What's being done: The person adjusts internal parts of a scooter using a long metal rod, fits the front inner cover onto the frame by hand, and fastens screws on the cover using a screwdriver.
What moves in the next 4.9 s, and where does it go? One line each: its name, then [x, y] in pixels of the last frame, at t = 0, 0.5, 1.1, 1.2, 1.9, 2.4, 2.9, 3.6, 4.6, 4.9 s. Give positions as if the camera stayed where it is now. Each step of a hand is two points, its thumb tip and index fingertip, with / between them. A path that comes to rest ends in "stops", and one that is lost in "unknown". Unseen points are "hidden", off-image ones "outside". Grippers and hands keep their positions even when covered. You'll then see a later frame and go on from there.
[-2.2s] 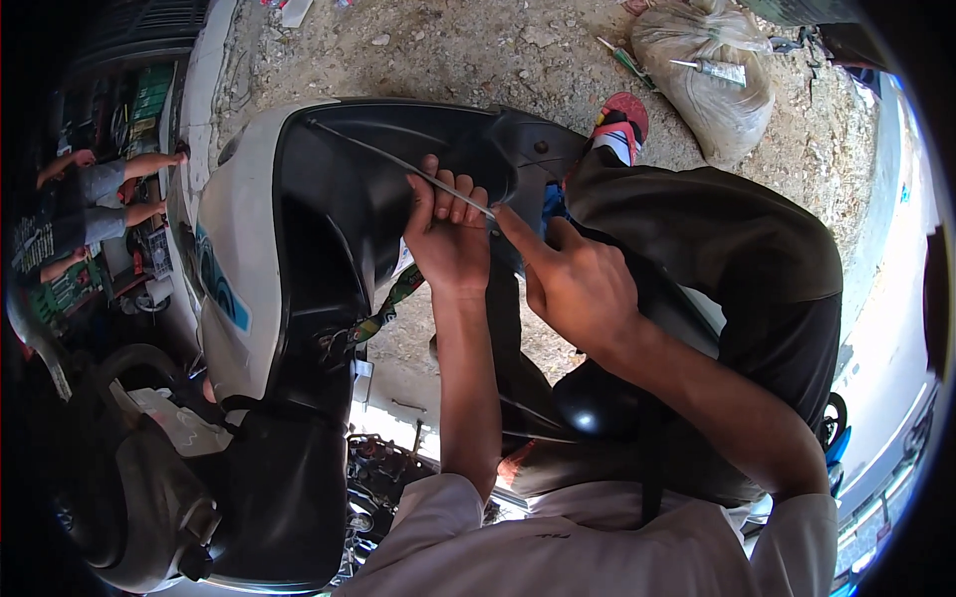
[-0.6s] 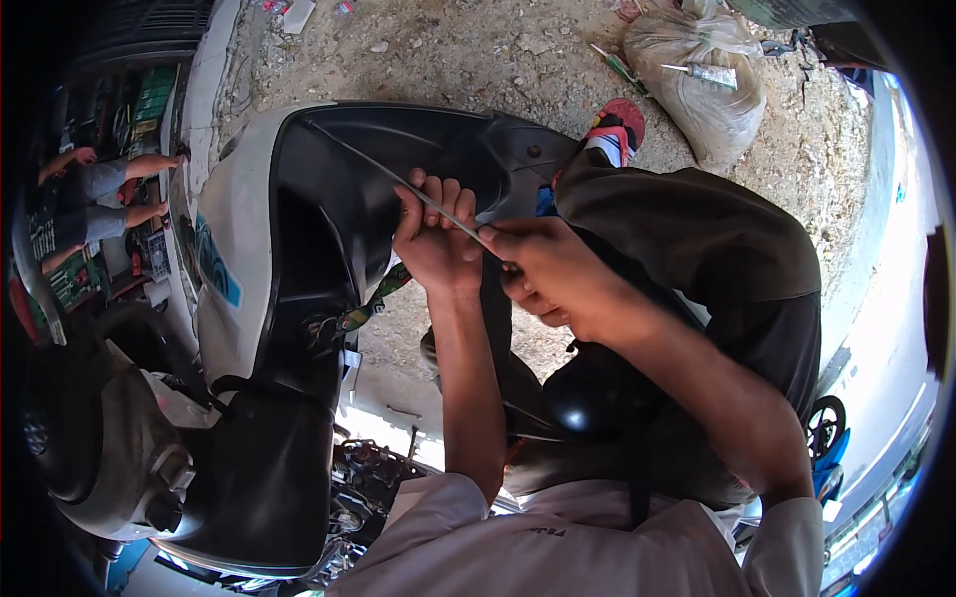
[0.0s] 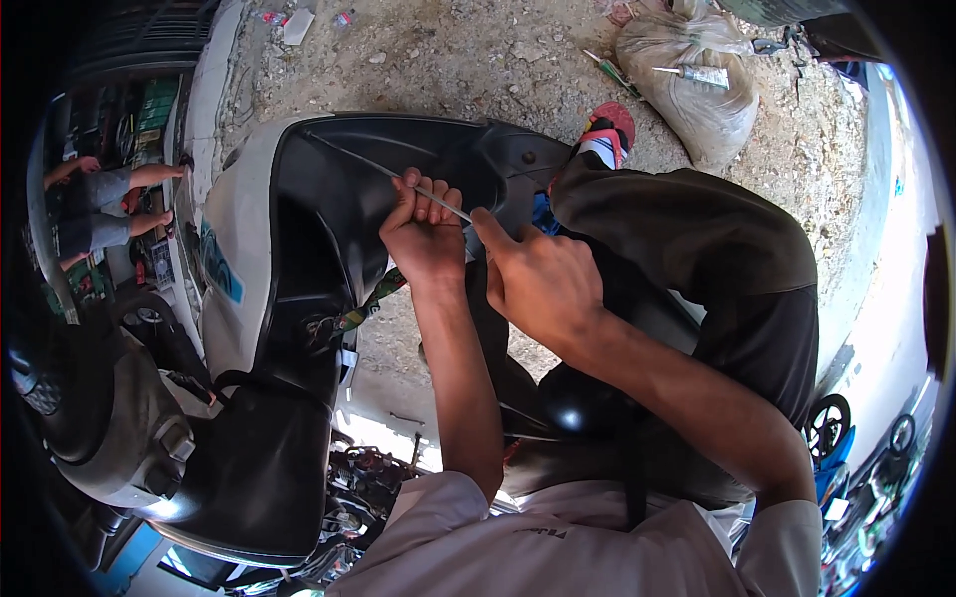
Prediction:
long metal-shaft screwdriver: [424, 191] [432, 194] [429, 206] [432, 203] [421, 207] [426, 186] [423, 187] [423, 210] [426, 207] [450, 202]
left hand: [394, 173]/[411, 182] [386, 168]/[405, 178] [374, 177]/[393, 181] [374, 173]/[393, 181] [373, 180]/[394, 179] [380, 161]/[400, 171] [383, 166]/[404, 164] [373, 172]/[392, 179] [375, 172]/[397, 187] [415, 189]/[441, 179]
right hand: [506, 263]/[495, 219] [495, 244]/[489, 213] [487, 230]/[475, 225] [487, 236]/[480, 227] [474, 235]/[467, 232] [499, 257]/[486, 206] [493, 257]/[476, 201] [484, 267]/[482, 243] [450, 220]/[441, 247] [477, 242]/[486, 238]

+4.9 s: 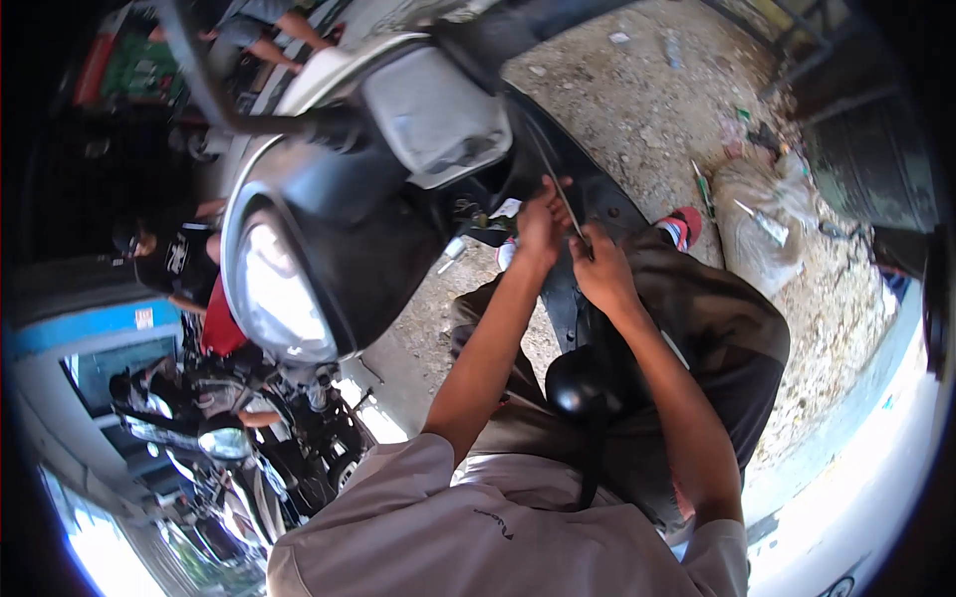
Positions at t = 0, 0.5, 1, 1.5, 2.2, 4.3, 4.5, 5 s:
long metal-shaft screwdriver: [565, 201] [510, 264] [568, 273] [588, 341] [505, 363] hidden hidden [321, 296]
left hand: [544, 179]/[564, 185] [432, 390]/[453, 392] [434, 382]/[448, 374] [418, 463]/[422, 455] [372, 460]/[379, 454] [304, 457]/[305, 464] [295, 447]/[295, 454] [294, 447]/[296, 454]
right hand: [570, 236]/[575, 238] [503, 317]/[509, 326] [547, 314]/[551, 319] [559, 377]/[568, 383] [454, 392]/[459, 399] [299, 319]/[292, 307] [289, 319]/[281, 310] [299, 296]/[303, 289]

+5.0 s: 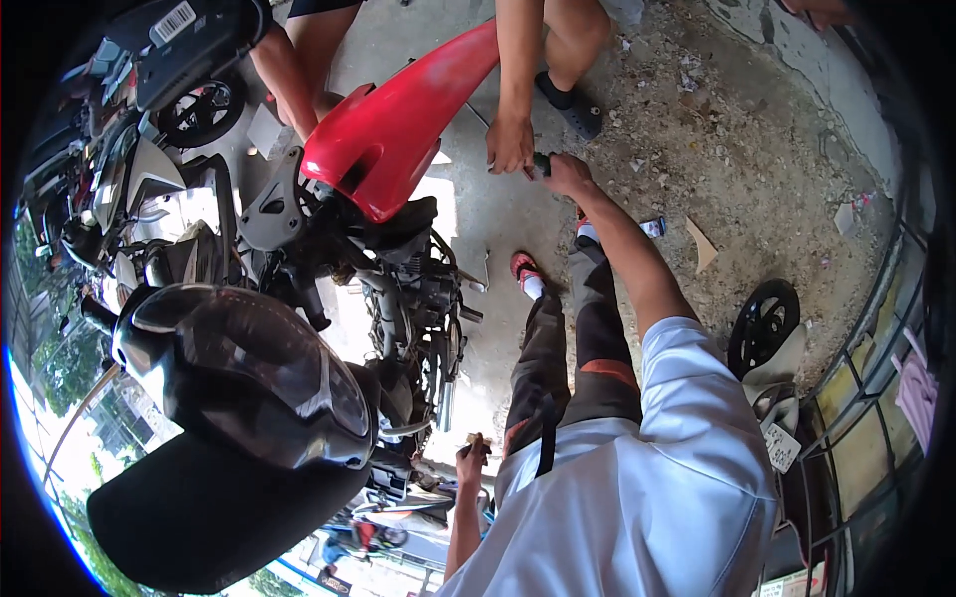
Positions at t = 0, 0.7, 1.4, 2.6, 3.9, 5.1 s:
short screwdriver with green and black handle: [541, 163] [601, 349] [622, 461] [670, 506] [677, 533] [765, 427]
left hand: [477, 433]/[488, 449] [441, 369]/[443, 377] [605, 394]/[613, 388] [695, 476]/[695, 475] [681, 474]/[677, 477] [709, 419]/[705, 424]
right hand: [549, 176]/[557, 169] [600, 361]/[596, 371] [624, 459]/[610, 462] [676, 506]/[669, 504] [675, 536]/[675, 531] [765, 431]/[767, 422]

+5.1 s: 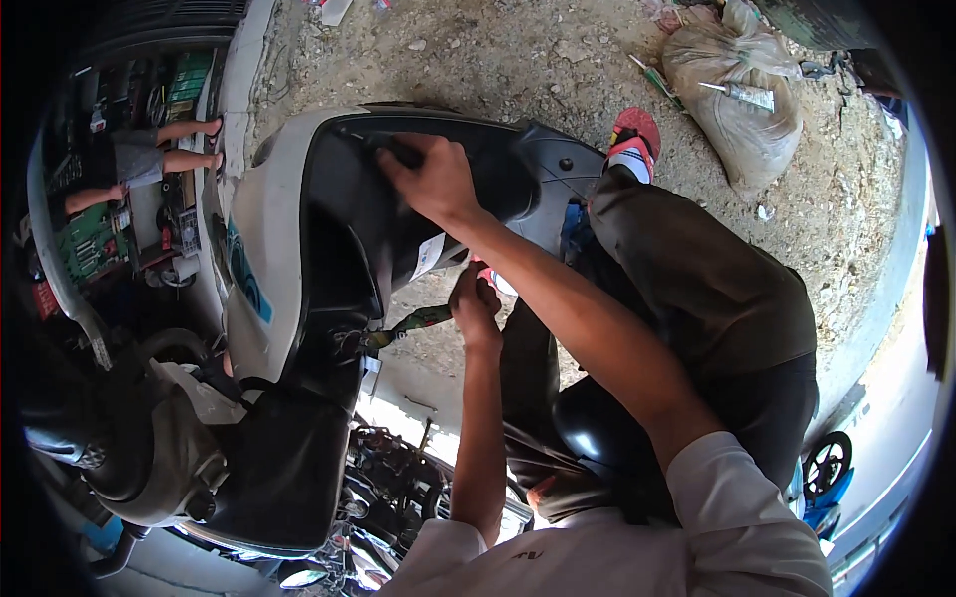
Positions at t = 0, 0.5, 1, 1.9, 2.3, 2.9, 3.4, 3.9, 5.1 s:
left hand: [473, 271]/[487, 278] [573, 358]/[572, 352] [583, 350]/[579, 349] [578, 339]/[579, 347] [583, 341]/[584, 350] [576, 336]/[576, 342] [575, 337]/[576, 344] stops
right hand: [385, 155]/[397, 138] [377, 159]/[390, 139] [376, 159]/[388, 139] [383, 149]/[383, 132] [376, 156]/[381, 131] [388, 173]/[395, 136] [389, 157]/[392, 150] [380, 135]/[384, 135] [382, 167]/[394, 141]

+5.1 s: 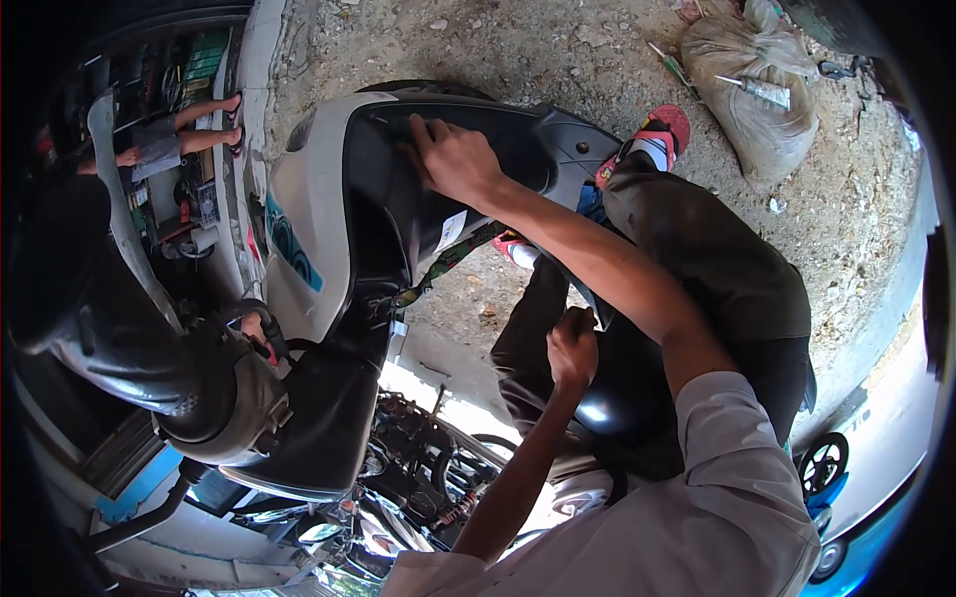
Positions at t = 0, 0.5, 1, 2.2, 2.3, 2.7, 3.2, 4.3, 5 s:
short screwdriver with green and black handle: [409, 139] [422, 138] [428, 121] [414, 128] [415, 128] [403, 135] [419, 120] hidden [470, 118]
left hand: [587, 312]/[588, 320] [594, 315]/[592, 320] [592, 308]/[593, 315] [591, 316]/[591, 322] [589, 313]/[589, 318] [590, 313]/[591, 320] [589, 311]/[588, 317] [595, 318]/[594, 327] [559, 287]/[572, 286]
right hand: [409, 146]/[420, 121] [417, 126]/[426, 115] [417, 114]/[420, 124] [407, 130]/[413, 133] [410, 131]/[415, 139] [405, 145]/[409, 118] [414, 118]/[422, 115] [402, 142]/[411, 120] [465, 119]/[481, 121]

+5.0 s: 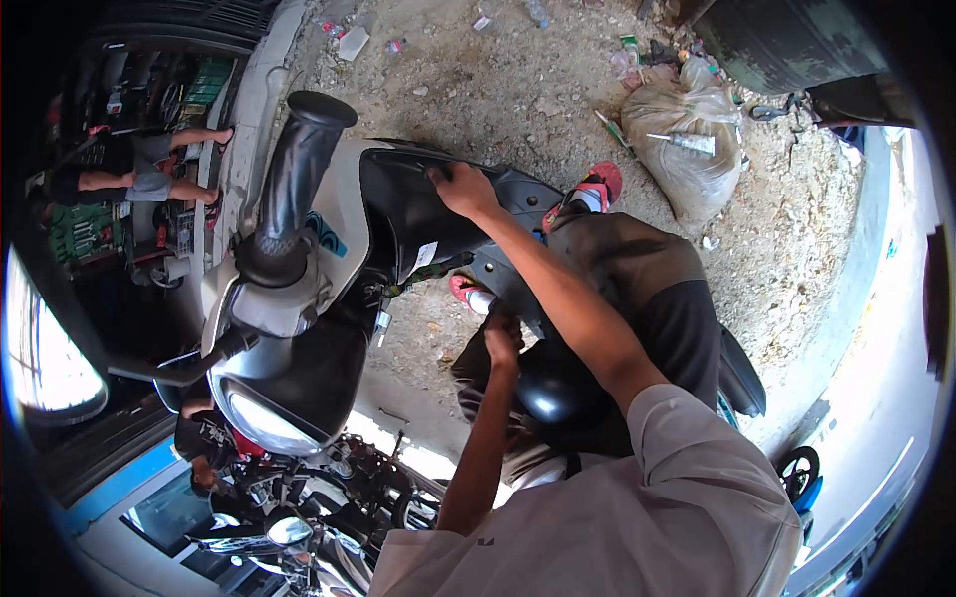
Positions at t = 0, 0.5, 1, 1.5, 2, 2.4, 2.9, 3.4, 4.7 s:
short screwdriver with green and black handle: [439, 173] [610, 369] [633, 401] [615, 398] [615, 382] [616, 377] [600, 390] stops
left hand: [504, 316]/[516, 315] [545, 336]/[557, 347] [603, 405]/[603, 396] [622, 411]/[602, 399] [596, 387]/[590, 366] [587, 379]/[587, 361] [557, 362]/[568, 354] [565, 361]/[576, 353] [559, 374]/[567, 368]
right hand: [436, 173]/[447, 177] [613, 379]/[615, 361] [611, 421]/[622, 409] [608, 414]/[622, 410] [594, 378]/[596, 373] [595, 369]/[596, 368] [593, 396]/[587, 379] [600, 386]/[595, 378] [592, 395]/[587, 378]

